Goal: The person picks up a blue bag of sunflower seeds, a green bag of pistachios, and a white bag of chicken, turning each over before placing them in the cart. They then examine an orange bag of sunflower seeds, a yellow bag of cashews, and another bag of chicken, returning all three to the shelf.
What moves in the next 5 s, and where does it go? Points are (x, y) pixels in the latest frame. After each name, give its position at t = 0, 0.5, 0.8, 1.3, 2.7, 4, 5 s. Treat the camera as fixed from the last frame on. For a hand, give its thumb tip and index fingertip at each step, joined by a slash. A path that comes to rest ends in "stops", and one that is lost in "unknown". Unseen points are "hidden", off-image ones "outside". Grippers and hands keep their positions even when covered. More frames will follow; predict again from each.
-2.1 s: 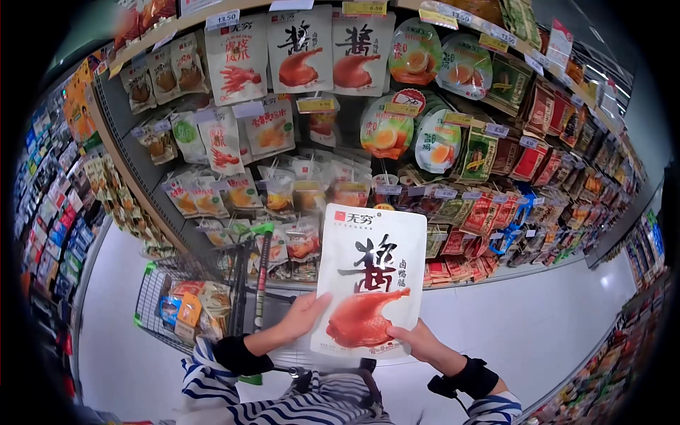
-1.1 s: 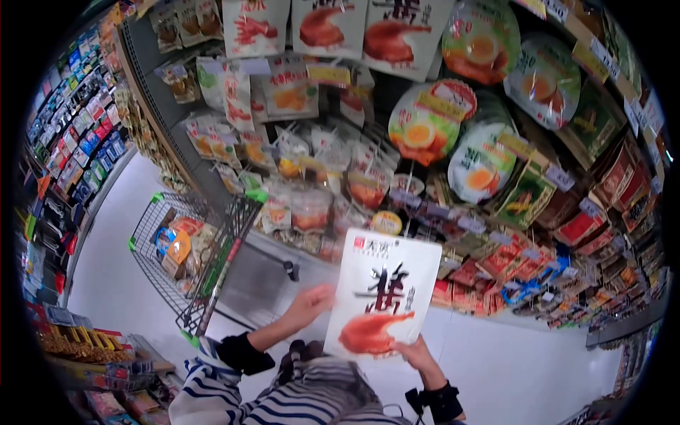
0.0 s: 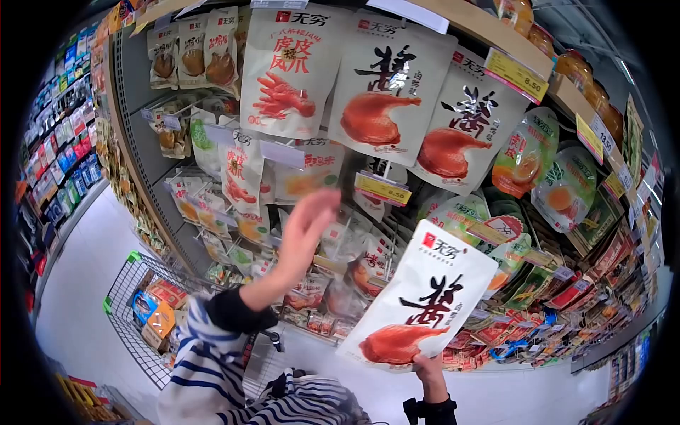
white bag with a braised poultry leg picture: (421, 297) (424, 276) (425, 279) (438, 287) (420, 268) (381, 113) (392, 103)
left hand: (329, 213)/(332, 193) (342, 144)/(342, 143) (331, 147)/(334, 146) (324, 151)/(325, 146) (358, 201)/(356, 177) (398, 27)/(386, 16) (374, 29)/(361, 18)
right hand: (413, 356)/(421, 340) (422, 336)/(433, 318) (425, 337)/(436, 317) (435, 342)/(445, 324) (420, 331)/(428, 311) (399, 131)/(400, 121) (420, 124)/(414, 120)

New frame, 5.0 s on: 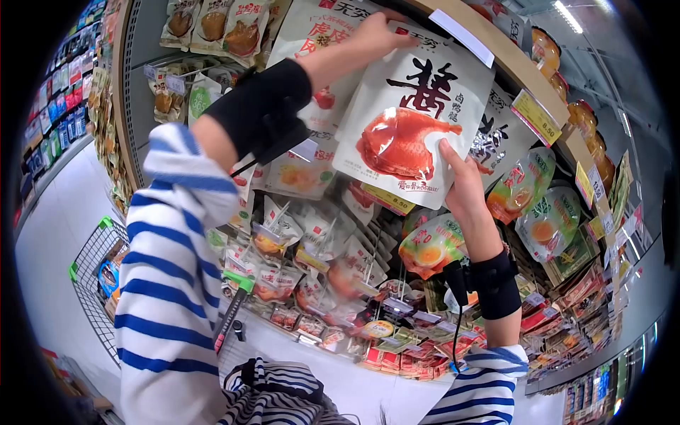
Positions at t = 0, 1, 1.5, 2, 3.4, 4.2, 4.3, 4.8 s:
white bag with a braised poultry leg picture: (415, 115) (411, 101) (410, 102) (406, 105) stops
wire shopping cart with green trim: (106, 285) (106, 285) (106, 285) (106, 285) (106, 285) (140, 334) (140, 333) (131, 317)
left hand: (418, 40)/(405, 25) (378, 86)/(372, 81) (380, 89)/(370, 81) (356, 74)/(340, 70) (242, 394)/(228, 376) outside outside unknown
right hand: (445, 142)/(436, 137) (434, 139)/(431, 131) (439, 141)/(434, 134) (482, 165)/(466, 151) (381, 391)/(373, 384) outside/(287, 424) outside unknown

